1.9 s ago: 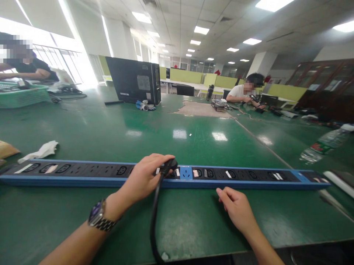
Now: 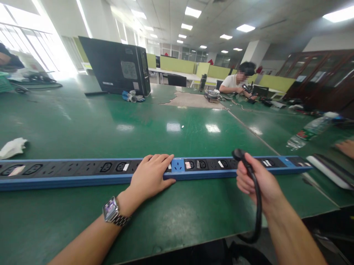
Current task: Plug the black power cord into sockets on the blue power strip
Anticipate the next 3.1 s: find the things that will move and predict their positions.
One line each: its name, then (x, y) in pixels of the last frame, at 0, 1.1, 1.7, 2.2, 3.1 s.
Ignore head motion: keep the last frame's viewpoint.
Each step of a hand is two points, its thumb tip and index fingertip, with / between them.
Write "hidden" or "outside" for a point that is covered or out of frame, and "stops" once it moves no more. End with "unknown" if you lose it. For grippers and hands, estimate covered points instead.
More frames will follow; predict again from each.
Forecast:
black power cord: (258, 191) (194, 210) (121, 217) (179, 209) (239, 196)
left hand: (146, 178)/(148, 156) (146, 171)/(153, 159) (114, 169)/(113, 157) (153, 167)/(154, 158) (146, 177)/(146, 157)
right hand: (213, 154)/(214, 172) (165, 179)/(168, 193) (178, 180)/(183, 194) (178, 176)/(181, 189) (193, 159)/(195, 171)

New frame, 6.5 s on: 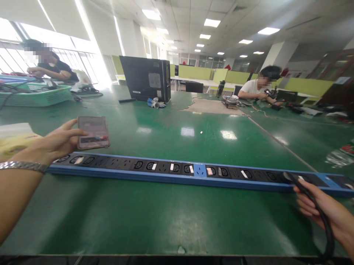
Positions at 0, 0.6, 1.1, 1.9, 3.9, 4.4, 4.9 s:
black power cord: (320, 212) (318, 208) (317, 209) (313, 204) (313, 205) (323, 212) (253, 229)
smartphone: (93, 132) (97, 133) (101, 135) (103, 133) hidden (14, 166) (14, 166)
left hand: (61, 134)/(61, 120) (71, 143)/(69, 125) (81, 135)/(62, 125) (85, 135)/(65, 123) unknown
right hand: (267, 179)/(270, 191) (268, 180)/(268, 191) (266, 179)/(268, 191) (267, 179)/(272, 193) (268, 181)/(270, 193) (265, 178)/(268, 189) (214, 179)/(206, 199)

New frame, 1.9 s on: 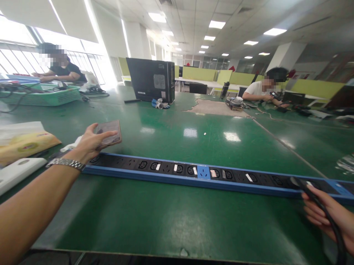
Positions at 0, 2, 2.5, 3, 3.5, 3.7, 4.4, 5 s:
black power cord: (326, 213) (326, 215) (338, 223) (262, 238) (155, 226) (158, 219) (160, 214) (160, 214)
smartphone: (108, 133) hidden (25, 164) stops
right hand: (275, 185)/(280, 200) (276, 187)/(278, 199) (273, 184)/(276, 195) (220, 183)/(211, 203) (205, 185)/(209, 200) (204, 187)/(209, 202) (201, 188)/(206, 203) (194, 190)/(181, 188)

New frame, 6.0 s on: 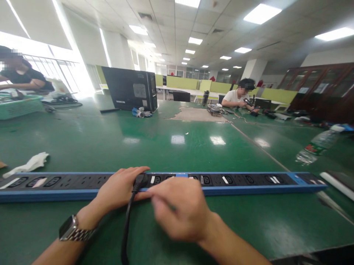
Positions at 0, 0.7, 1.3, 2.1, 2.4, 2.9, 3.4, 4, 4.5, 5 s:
black power cord: (127, 221) (138, 189) (145, 179) (145, 193) (149, 213) (150, 226) (150, 242) (186, 233) (183, 231) (181, 216)
long blue power strip: (175, 180) (175, 170) (175, 162) (178, 166) (181, 167) (183, 168) (184, 170) (183, 168) (182, 170) (179, 181)
left hand: (124, 190)/(123, 169) (129, 181)/(127, 166) (136, 171)/(132, 157) (134, 165)/(130, 156) (134, 167)/(129, 158) (129, 169)/(128, 161) (127, 170)/(127, 161) (163, 167)/(162, 160) (162, 169)/(161, 162) (161, 175)/(159, 171)
right hand: (133, 197)/(127, 192) (182, 163)/(182, 163) (184, 151)/(184, 157) (184, 157)/(184, 158) (185, 159)/(185, 159) (187, 159)/(185, 160) (186, 160)/(185, 161) (186, 160)/(184, 161) (183, 160)/(185, 164) (182, 165)/(189, 173)

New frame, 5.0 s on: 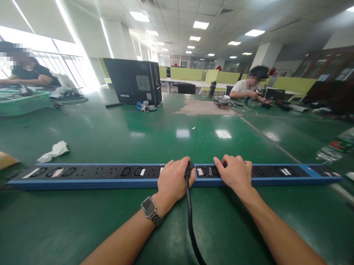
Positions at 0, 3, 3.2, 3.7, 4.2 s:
black power cord: (190, 215) (196, 239) (201, 234) (215, 222) (261, 216)
left hand: (166, 169)/(164, 165) (169, 175)/(166, 161) (166, 178)/(165, 159) (164, 188)/(161, 166) (162, 189)/(160, 165)
right hand: (188, 159)/(196, 168) (179, 159)/(179, 157) (162, 166)/(167, 168) (181, 148)/(181, 150) (204, 164)/(203, 168)

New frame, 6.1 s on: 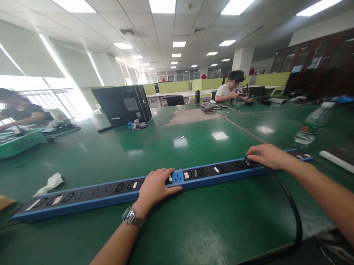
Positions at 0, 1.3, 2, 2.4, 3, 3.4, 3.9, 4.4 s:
black power cord: (291, 199) (135, 225) (134, 227) (133, 224) (167, 218) (172, 222) (184, 222) (188, 219)
left hand: (154, 187)/(148, 171) (116, 177)/(113, 165) (119, 182)/(120, 173) (118, 186)/(119, 176) (152, 177)/(153, 169) (151, 179)/(151, 169) (153, 183)/(149, 167) (155, 185)/(146, 169)
right hand: (221, 156)/(220, 158) (173, 168)/(173, 167) (173, 168)/(173, 167) (170, 168)/(171, 168) (170, 168)/(171, 167) (170, 168)/(171, 167) (153, 166)/(158, 166) (150, 165)/(150, 165)

